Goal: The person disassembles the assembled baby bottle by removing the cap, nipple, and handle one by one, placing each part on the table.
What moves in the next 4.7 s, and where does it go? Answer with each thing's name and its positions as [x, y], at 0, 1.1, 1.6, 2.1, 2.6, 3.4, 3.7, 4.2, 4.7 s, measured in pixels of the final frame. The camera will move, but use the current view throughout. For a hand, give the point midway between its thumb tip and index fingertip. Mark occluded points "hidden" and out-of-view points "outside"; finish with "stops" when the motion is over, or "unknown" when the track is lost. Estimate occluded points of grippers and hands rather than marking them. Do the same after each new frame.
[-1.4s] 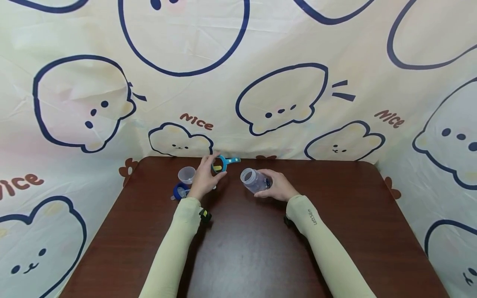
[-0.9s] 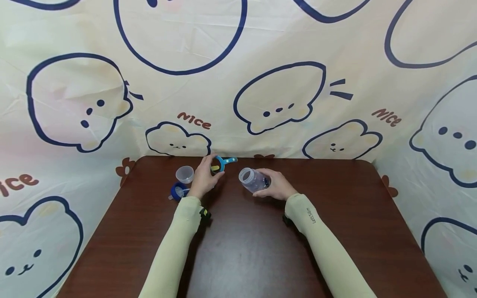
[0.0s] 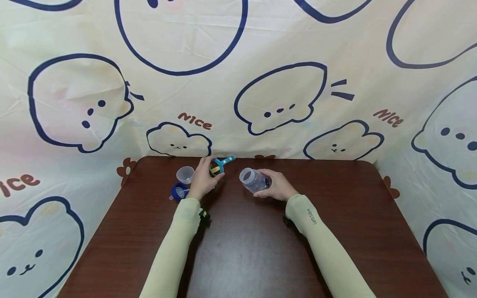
left hand: [216, 166] [217, 170] [217, 170] [217, 173] [216, 173] [216, 176] [217, 175] stops

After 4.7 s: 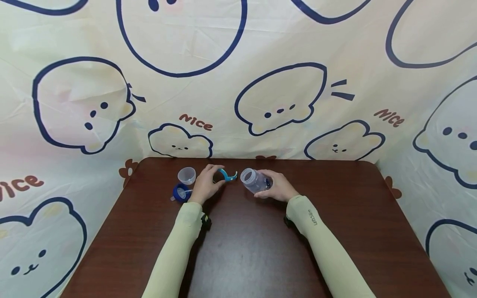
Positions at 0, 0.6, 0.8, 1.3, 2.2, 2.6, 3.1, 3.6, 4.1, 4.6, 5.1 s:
left hand: [220, 174] [220, 173] [220, 173] [218, 173] [236, 178] [245, 184] stops

